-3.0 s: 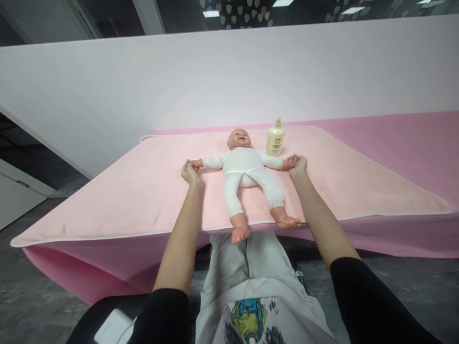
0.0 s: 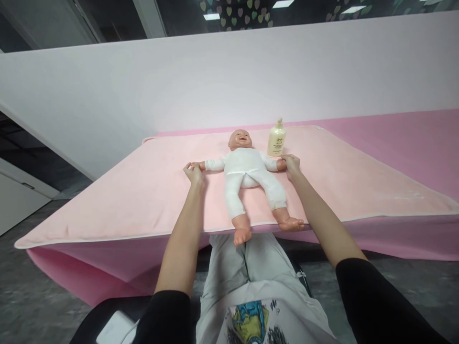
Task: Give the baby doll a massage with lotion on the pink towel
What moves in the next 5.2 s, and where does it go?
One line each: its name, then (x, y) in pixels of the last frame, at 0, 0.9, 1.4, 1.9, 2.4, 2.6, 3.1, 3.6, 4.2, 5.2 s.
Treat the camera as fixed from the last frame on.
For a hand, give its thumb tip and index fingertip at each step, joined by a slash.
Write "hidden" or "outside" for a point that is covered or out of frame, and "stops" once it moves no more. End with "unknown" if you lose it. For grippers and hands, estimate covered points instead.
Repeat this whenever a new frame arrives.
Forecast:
left hand: (197, 164)/(191, 163) (193, 160)/(197, 163) (196, 163)/(197, 161) (201, 165)/(196, 161) (196, 163)/(196, 161) (192, 164)/(196, 160) (184, 159)/(196, 161) (183, 159)/(196, 159) (193, 157)/(206, 159) (196, 159)/(201, 160)
right hand: (281, 157)/(283, 156) (281, 157)/(282, 156) (283, 158)/(284, 153) (289, 151)/(288, 152) (285, 156)/(287, 152) stops

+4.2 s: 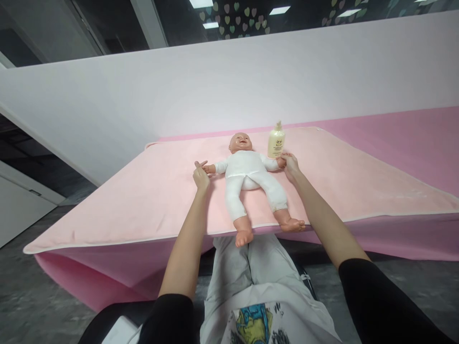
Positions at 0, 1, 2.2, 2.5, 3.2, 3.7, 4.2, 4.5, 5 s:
left hand: (194, 161)/(207, 162) (197, 162)/(202, 163) (201, 164)/(204, 165) stops
right hand: (281, 157)/(284, 155) (281, 158)/(285, 156) (281, 159)/(283, 154) (279, 157)/(282, 154) (285, 148)/(282, 155) (277, 158)/(280, 154) stops

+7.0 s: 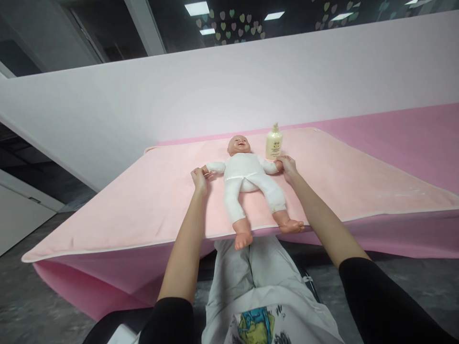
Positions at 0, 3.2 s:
left hand: (202, 169)/(200, 169) (269, 182)/(275, 175)
right hand: (276, 160)/(280, 158) (297, 159)/(299, 159)

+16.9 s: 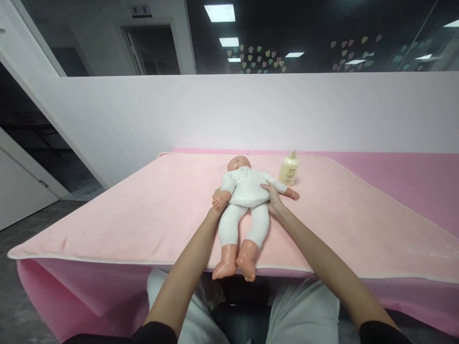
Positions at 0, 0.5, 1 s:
left hand: (221, 170)/(230, 177) (230, 180)/(228, 179) unknown

